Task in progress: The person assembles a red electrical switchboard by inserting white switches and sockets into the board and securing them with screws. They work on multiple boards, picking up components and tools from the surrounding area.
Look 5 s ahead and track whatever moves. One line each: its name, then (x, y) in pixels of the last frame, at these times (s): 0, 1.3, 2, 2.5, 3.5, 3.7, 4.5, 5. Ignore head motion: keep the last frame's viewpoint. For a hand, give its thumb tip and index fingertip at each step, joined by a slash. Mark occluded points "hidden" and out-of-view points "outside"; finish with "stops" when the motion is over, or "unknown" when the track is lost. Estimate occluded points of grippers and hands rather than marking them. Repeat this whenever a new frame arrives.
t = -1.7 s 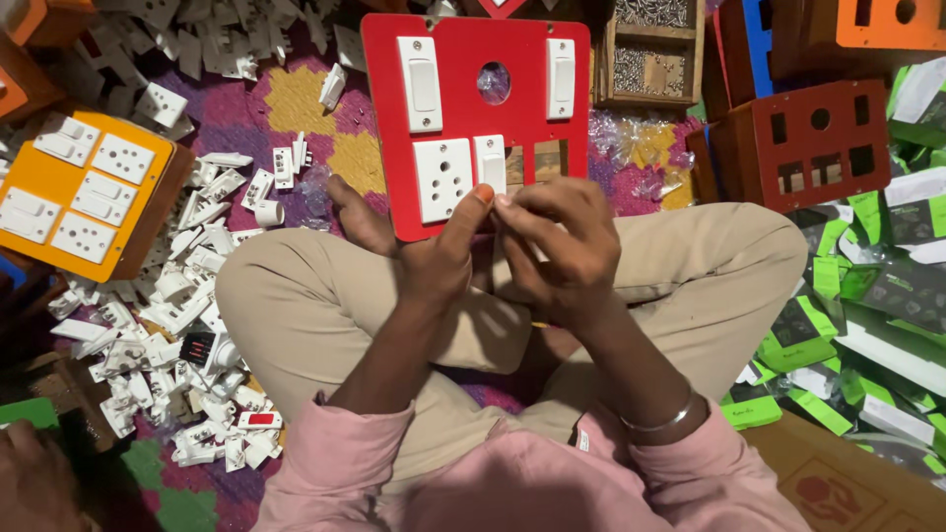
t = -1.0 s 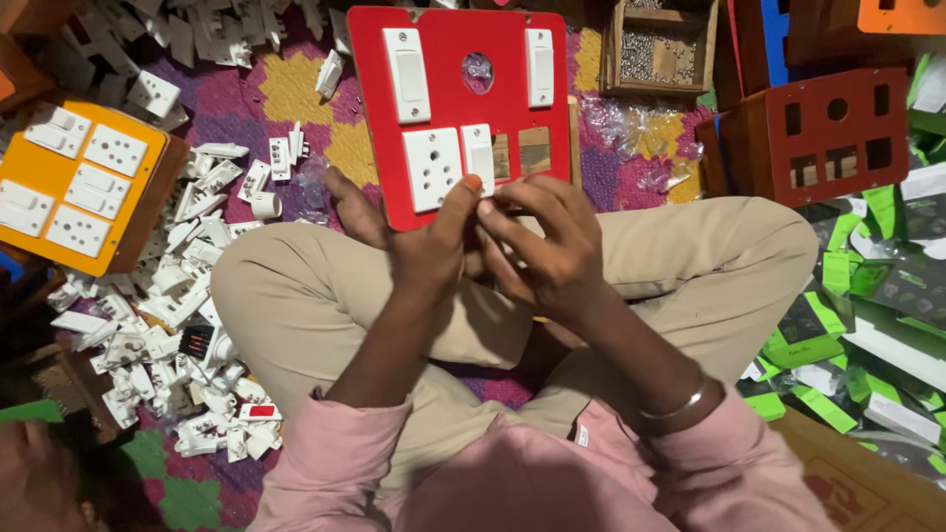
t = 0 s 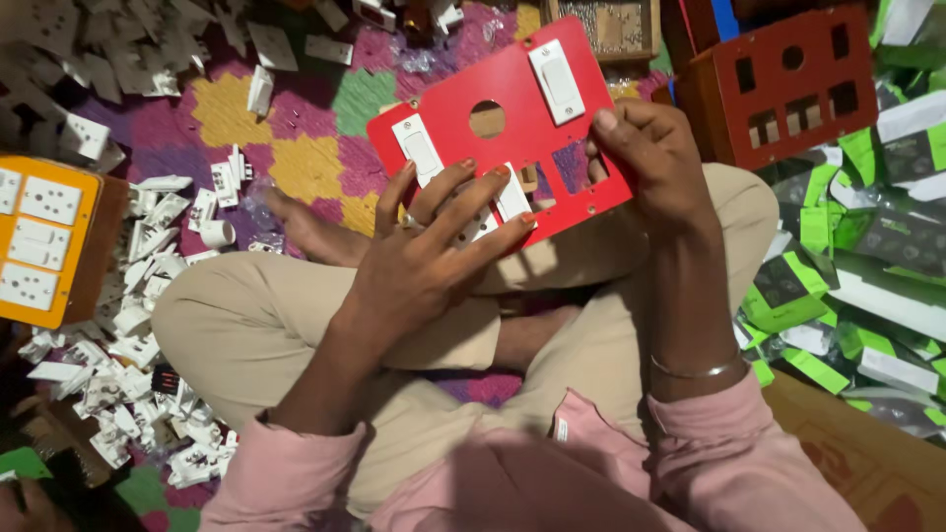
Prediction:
red switchboard faceplate: (503, 148) (378, 105) (351, 131) (355, 129) (466, 129) stops
left hand: (488, 266)/(525, 222) (314, 178)/(330, 134) (284, 203)/(299, 153) (286, 203)/(300, 154) (396, 196)/(412, 146) (395, 196)/(415, 148) stops
right hand: (608, 115)/(596, 145) outside (602, 42)/(604, 34) (606, 39)/(613, 35) (480, 171)/(482, 147) (481, 169)/(489, 138) (484, 175)/(478, 159) (473, 175)/(482, 157)

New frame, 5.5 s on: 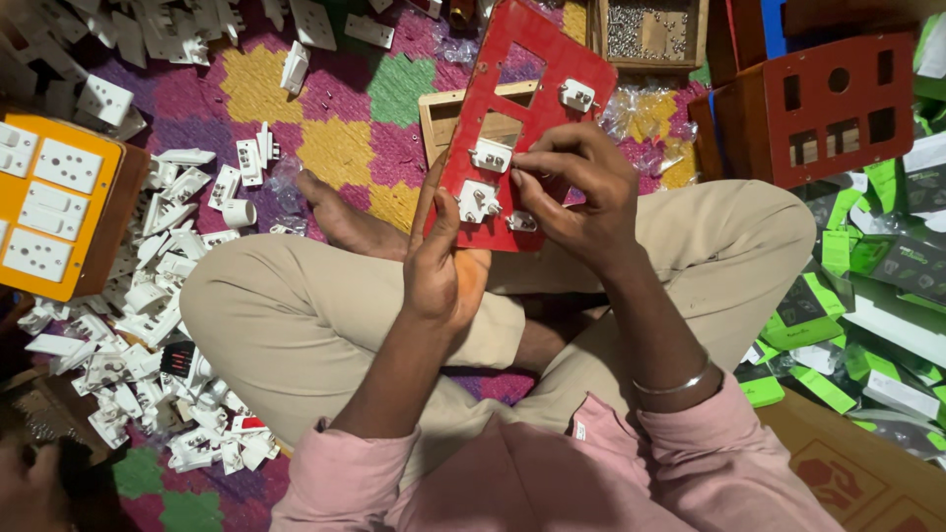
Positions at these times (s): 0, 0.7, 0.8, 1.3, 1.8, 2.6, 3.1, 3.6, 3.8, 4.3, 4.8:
red switchboard faceplate: (517, 130) (516, 130) (518, 129) (515, 130) (457, 115) (458, 128) (486, 143) (521, 198) (537, 252) (514, 239) (504, 244)
left hand: (436, 193)/(456, 147) (434, 191)/(456, 144) (434, 194)/(453, 146) (431, 192)/(453, 144) (378, 188)/(402, 136) (374, 199)/(390, 146) (384, 186)/(430, 144) (442, 186)/(478, 165) (475, 188)/(507, 178) (491, 171)/(511, 178) (485, 162)/(498, 169)
right hand: (518, 174)/(520, 155) (505, 191)/(526, 165) (504, 193)/(528, 170) (502, 196)/(522, 167) (647, 40)/(654, 30) (638, 46)/(642, 37) outside/(670, 4) (572, 167)/(562, 147) (557, 187)/(555, 168) (572, 195)/(562, 183) (539, 202)/(528, 191)

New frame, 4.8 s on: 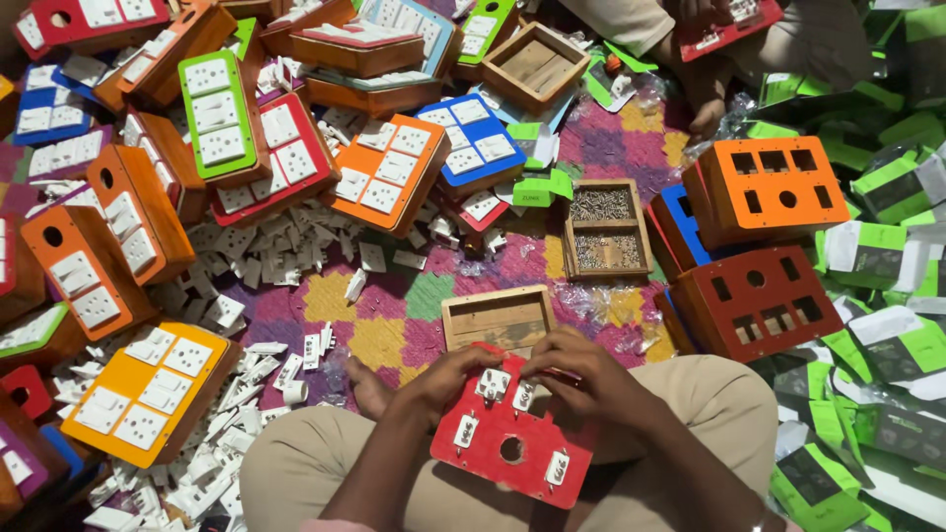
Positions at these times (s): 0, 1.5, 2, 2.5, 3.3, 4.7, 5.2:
red switchboard faceplate: (516, 424) (512, 414) (510, 424) (514, 426) (518, 438) (492, 373) (488, 372)
left hand: (496, 353)/(507, 358) (485, 349)/(499, 354) (484, 359)/(504, 364) (484, 364)/(505, 370) (496, 369)/(515, 376) (373, 376)/(436, 331) (417, 387)/(475, 348)
right hand: (538, 385)/(528, 376) (541, 384)/(524, 370) (539, 393)/(531, 379) (543, 392)/(538, 380) (541, 403)/(537, 386) (569, 354)/(564, 350) (585, 359)/(589, 348)

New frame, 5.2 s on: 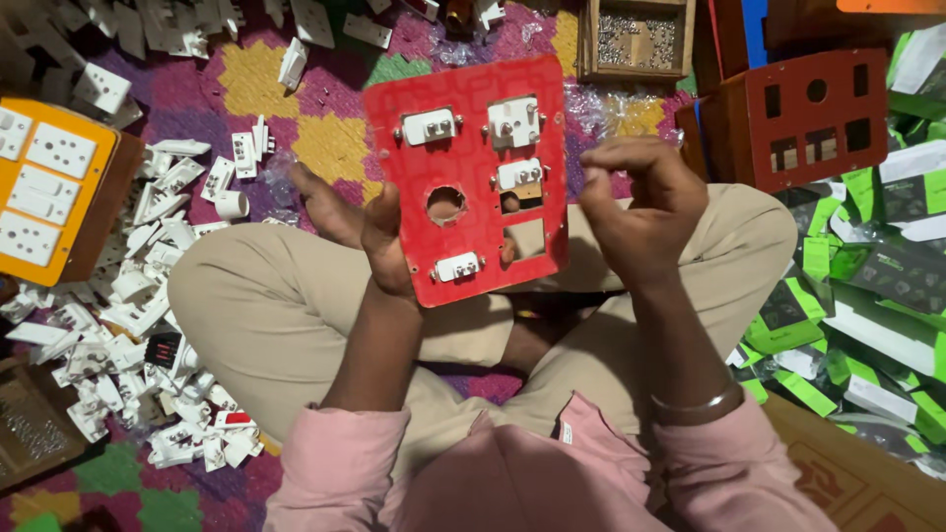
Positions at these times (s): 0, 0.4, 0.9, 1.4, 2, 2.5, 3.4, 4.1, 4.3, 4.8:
left hand: (381, 194)/(457, 149) (392, 199)/(468, 163) (396, 206)/(455, 155) (394, 198)/(465, 165) (394, 206)/(465, 168) (391, 211)/(461, 171) (390, 217)/(413, 147) (391, 223)/(425, 154) stops
right hand: (593, 170)/(603, 157) (558, 189)/(566, 170) (555, 188)/(558, 164) (554, 187)/(561, 165) (551, 186)/(559, 166) (545, 198)/(566, 166) (540, 219)/(563, 177) (538, 225)/(560, 181) stops

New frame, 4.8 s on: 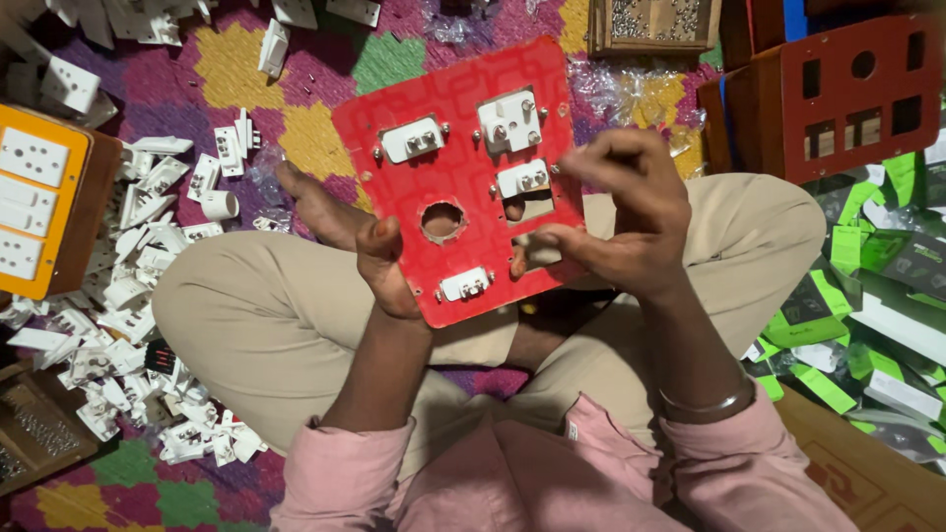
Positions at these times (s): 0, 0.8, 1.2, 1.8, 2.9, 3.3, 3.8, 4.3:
red switchboard faceplate: (463, 185) (465, 185) (468, 187) (463, 182) (493, 74) (490, 164) (467, 90) (532, 69)
left hand: (389, 228)/(421, 144) (388, 234)/(430, 150) (389, 232)/(445, 153) (414, 274)/(408, 123) (402, 155)/(414, 125) (390, 153)/(415, 142) (377, 165)/(442, 142) (459, 142)/(502, 131)
right hand: (548, 227)/(574, 176) (548, 235)/(574, 169) (545, 236)/(569, 173) (587, 193)/(593, 164) (601, 153)/(603, 137) (621, 148)/(591, 134) (608, 136)/(606, 97) (751, 197)/(785, 181)

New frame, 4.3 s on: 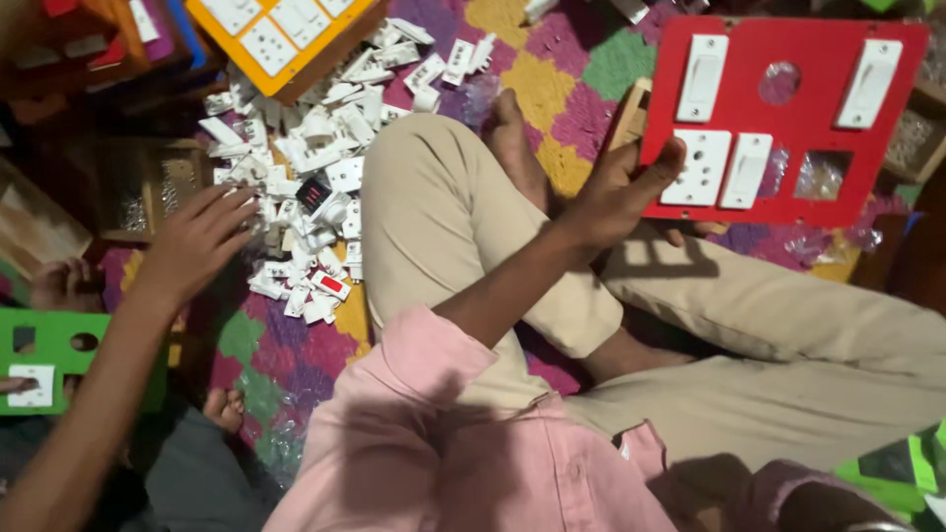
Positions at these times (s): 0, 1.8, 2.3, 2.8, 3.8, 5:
red switchboard faceplate: (776, 123) (749, 103) (744, 88) outside (574, 2) (688, 156)
left hand: (675, 152)/(703, 164) (670, 141)/(681, 146) (663, 140)/(665, 142) (528, 84)/(540, 107) (434, 72)/(497, 32) (586, 159)/(619, 177)

